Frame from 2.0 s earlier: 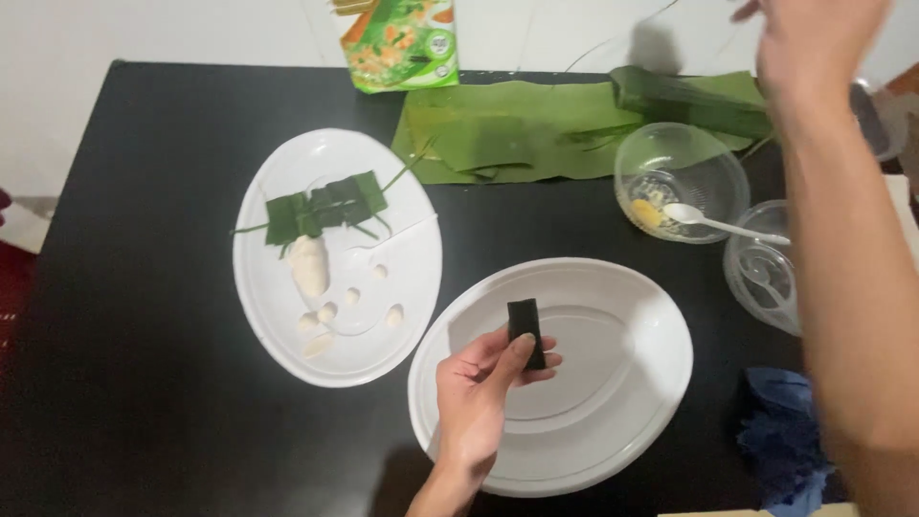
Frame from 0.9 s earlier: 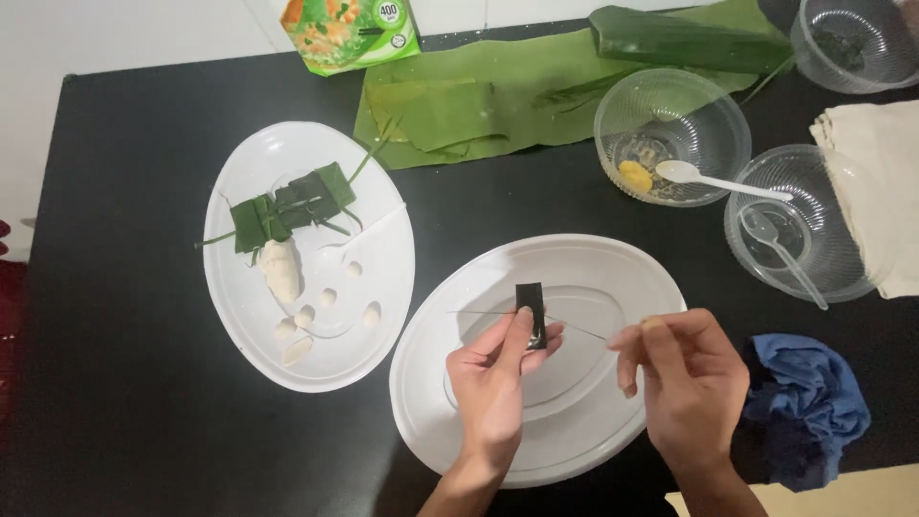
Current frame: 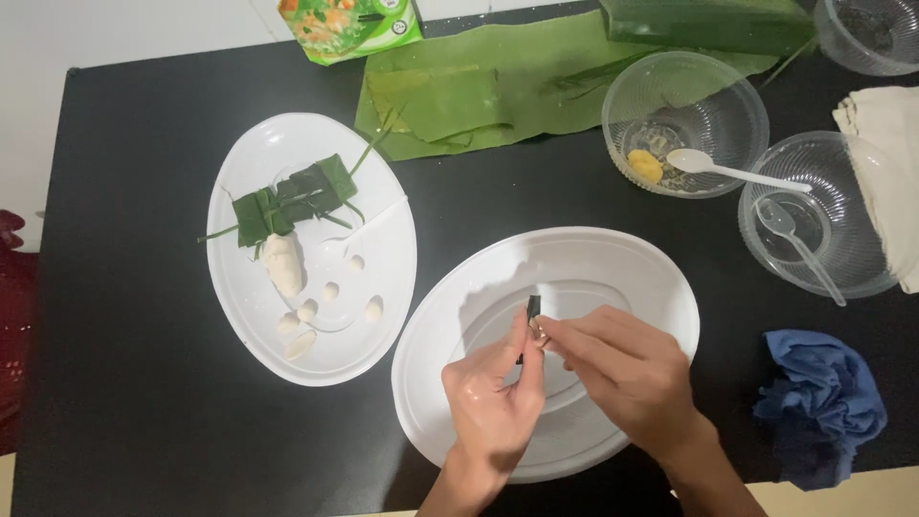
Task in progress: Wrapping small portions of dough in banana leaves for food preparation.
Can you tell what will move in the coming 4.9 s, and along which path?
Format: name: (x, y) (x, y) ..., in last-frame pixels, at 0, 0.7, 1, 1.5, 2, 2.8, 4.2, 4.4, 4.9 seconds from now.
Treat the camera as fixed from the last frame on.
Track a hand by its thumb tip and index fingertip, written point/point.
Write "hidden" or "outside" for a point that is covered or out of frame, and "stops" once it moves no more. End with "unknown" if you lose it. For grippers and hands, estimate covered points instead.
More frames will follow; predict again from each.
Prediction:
thin banana leaf tying strip: (541, 332) (547, 334) (539, 325) (539, 314) (531, 321) (515, 323) (516, 334) (521, 340) (530, 351)
left hand: (526, 337)/(526, 310) (523, 325)/(521, 302) (527, 330)/(524, 304) (521, 334)/(520, 310) (506, 330)/(504, 307) (509, 333)/(507, 307) (513, 341)/(515, 319) (517, 343)/(514, 315) (539, 351)/(541, 350)
right hand: (560, 338)/(546, 324) (574, 318)/(563, 318) (553, 329)/(551, 318) (556, 322)/(552, 319) (542, 330)/(543, 330) (532, 328)/(528, 325) (527, 338)/(525, 331) (529, 341)/(525, 331) (543, 352)/(544, 344)

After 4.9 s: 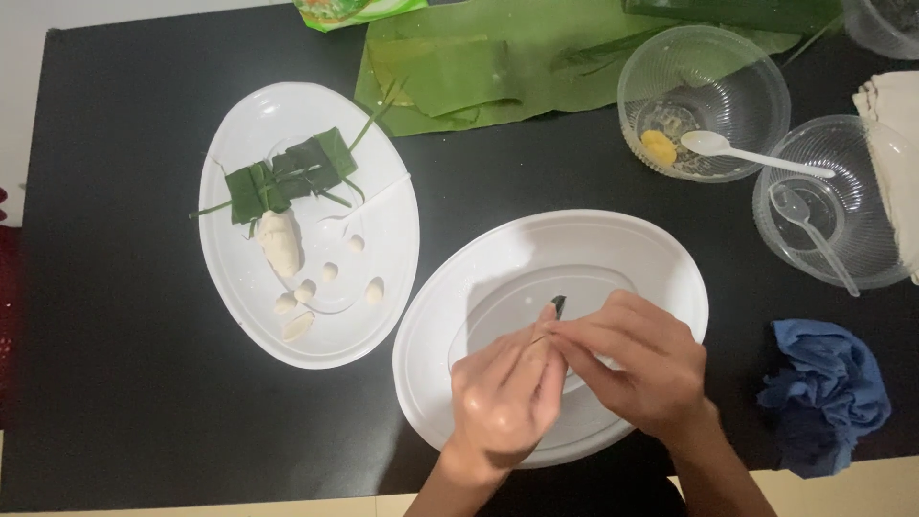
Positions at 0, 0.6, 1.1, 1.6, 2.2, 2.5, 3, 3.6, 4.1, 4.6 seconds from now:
folded dark banana leaf parcel: (557, 307) (560, 329) (556, 319) (566, 313) (571, 330) (573, 335) (581, 337) (576, 343) (545, 313) (525, 298)
thin banana leaf tying strip: (541, 337) (600, 316) (573, 336) (579, 313) (579, 323) (585, 326) (590, 332) (579, 328) (550, 310) (528, 293)
left hand: (552, 338)/(554, 336) (564, 328)/(580, 326) (558, 324)/(561, 308) (567, 327)/(561, 313) (562, 331)/(573, 331) (562, 329)/(565, 332) (580, 351)/(564, 319) (560, 331)/(562, 333) (484, 304)/(491, 308) (457, 299)/(464, 310)
right hand: (555, 339)/(557, 330) (609, 312)/(612, 341) (581, 344)/(587, 348) (597, 312)/(592, 310) (595, 332)/(596, 327) (603, 333)/(596, 334) (614, 331)/(600, 342) (605, 339)/(600, 337) (634, 305)/(618, 319) (633, 284)/(617, 301)

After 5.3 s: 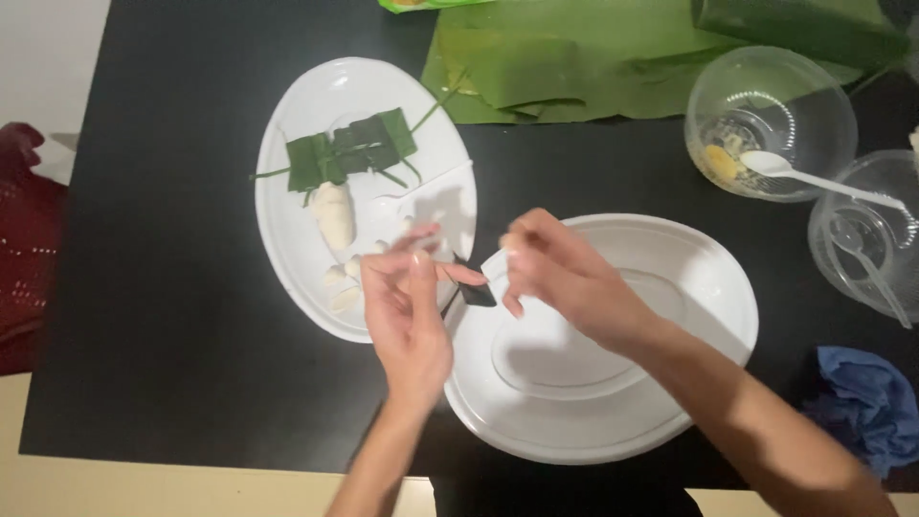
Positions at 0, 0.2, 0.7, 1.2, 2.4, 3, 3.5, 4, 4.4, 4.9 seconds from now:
folded dark banana leaf parcel: (472, 284) (426, 251) (345, 156) (329, 152) (345, 152) stops
thin banana leaf tying strip: (474, 269) (421, 242) hidden hidden hidden hidden hidden hidden hidden hidden
cut green banana leaf piece: (526, 70) (526, 70) (526, 70) (526, 70) (549, 77) (617, 264) (647, 314) (662, 314) (665, 302) (628, 308)
clear plastic spoon: (869, 267) (869, 267) (869, 267) (869, 267) (869, 267) (869, 267) (877, 244) outside (709, 327) (653, 319)
left hand: (415, 256)/(426, 265) (388, 244)/(391, 254) (330, 188)/(313, 203) (306, 171)/(296, 183) (349, 337)/(340, 335) (650, 254)/(665, 261) (636, 277)/(667, 269) (632, 261)/(674, 249) (597, 259)/(680, 240) (546, 275)/(638, 251)
right hand: (518, 251)/(509, 263) (441, 245)/(451, 245) (358, 172)/(359, 150) (342, 160)/(344, 141) (554, 47)/(578, 57) (705, 301)/(714, 310) (894, 258)/outside outside (785, 350)/(764, 334) (730, 331)/(702, 317)

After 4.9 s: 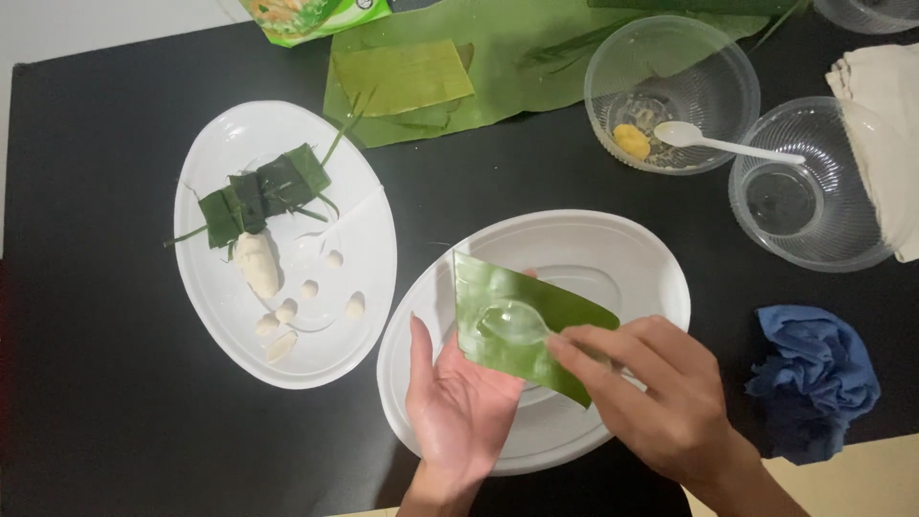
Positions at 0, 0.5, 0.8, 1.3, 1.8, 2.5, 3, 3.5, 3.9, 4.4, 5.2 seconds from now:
cut green banana leaf piece: (528, 323) (522, 323) (518, 327) (511, 331) (508, 326) (515, 329) (479, 335) (457, 394) (401, 458) (327, 452) (304, 445)
clear plastic spoon: (546, 335) (537, 352) (532, 339) (531, 354) (547, 313) (557, 304) (837, 216) hidden hidden hidden hidden
oval white dough piece: (355, 306) (355, 306) (355, 306) (355, 306) (355, 306) (355, 306) (355, 306) (355, 306) (361, 309) (342, 272) (330, 273)
left hand: (413, 318)/(504, 276) (413, 318)/(507, 279) (417, 317)/(509, 279) (438, 307)/(505, 280) (443, 306)/(490, 273) (448, 308)/(494, 282) (411, 323)/(455, 289) (405, 385)/(422, 339) (330, 447)/(353, 404) (267, 462)/(282, 433) (247, 448)/(264, 427)
right hand: (583, 353)/(558, 342) (587, 372)/(544, 361) (557, 361)/(535, 345) (573, 363)/(533, 354) (585, 326)/(557, 313) (594, 330)/(565, 321) (848, 237)/(845, 226) unknown

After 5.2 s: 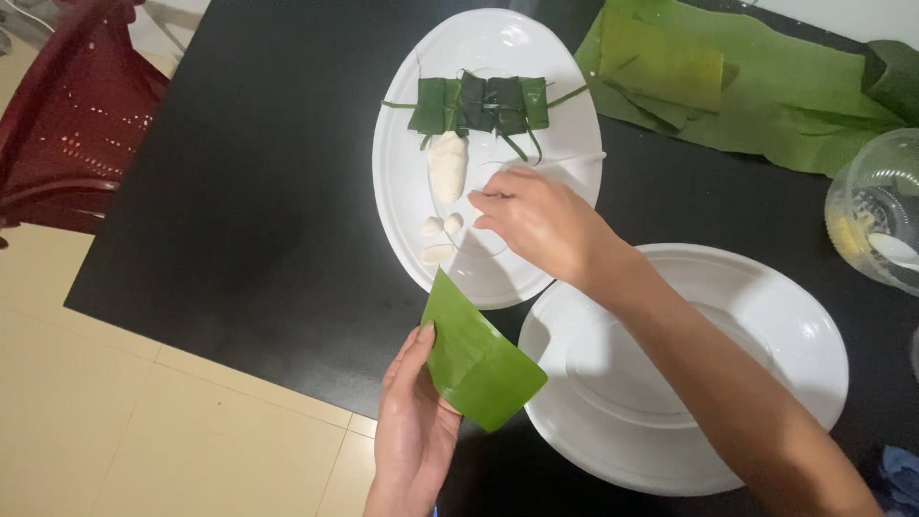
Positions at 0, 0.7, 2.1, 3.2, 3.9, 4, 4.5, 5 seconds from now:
cut green banana leaf piece: (478, 355) (538, 353) (561, 368) (867, 372) stops
clear plastic spoon: hidden hidden hidden outside outside outside outside (900, 383)
oval white dough piece: (515, 207) (506, 204) (507, 213) (727, 381) (755, 339) (769, 340) (772, 347) (744, 352)
left hand: (429, 330)/(443, 319) (488, 324)/(506, 316) (514, 338)/(528, 322) (837, 404)/(820, 410) (801, 291)/(839, 319) (805, 286)/(858, 316) (793, 295)/(873, 322) (799, 313)/(835, 322)
right hand: (481, 219)/(493, 215) (516, 208)/(519, 201) (520, 230)/(505, 200) outside outside outside (882, 402)/(882, 387) (846, 403)/(840, 392)

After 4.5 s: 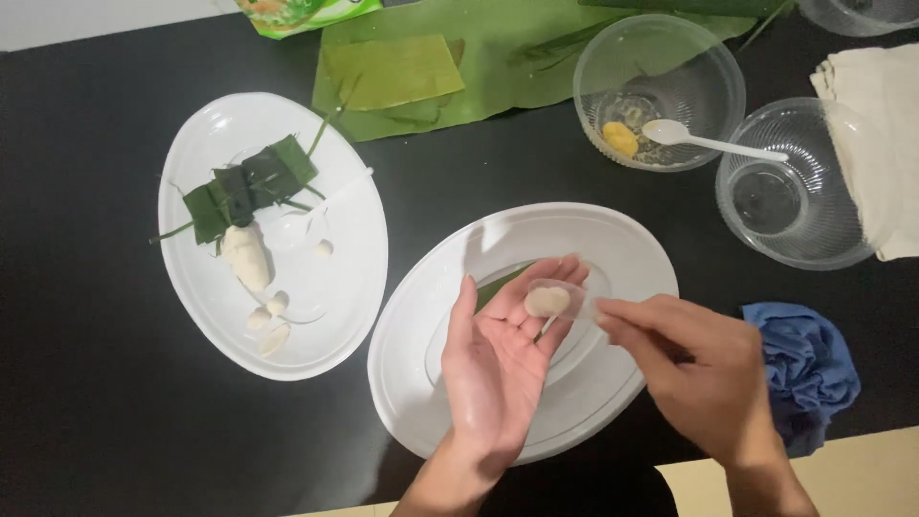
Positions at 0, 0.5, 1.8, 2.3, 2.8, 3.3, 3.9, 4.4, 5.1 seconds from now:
clear plastic spoon: (587, 307) (574, 317) (817, 231) (793, 235) stops
oval white dough piece: (547, 300) (531, 314) (484, 328) (520, 326) (506, 338) (497, 335) (533, 352) (504, 328) (540, 354)
left hand: (470, 277)/(558, 261) (487, 288)/(542, 271) (504, 319)/(509, 295) (514, 329)/(532, 295) (485, 329)/(522, 294) (510, 329)/(523, 305) (506, 321)/(557, 318) (517, 321)/(519, 300) (526, 334)/(541, 290)
right hand: (605, 326)/(599, 312) (592, 334)/(589, 325) (825, 237)/(835, 230) (602, 352)/(610, 308) (524, 335)/(512, 323) (645, 355)/(572, 305) (598, 326)/(561, 295) (647, 320)/(581, 294) (532, 381)/(521, 328)

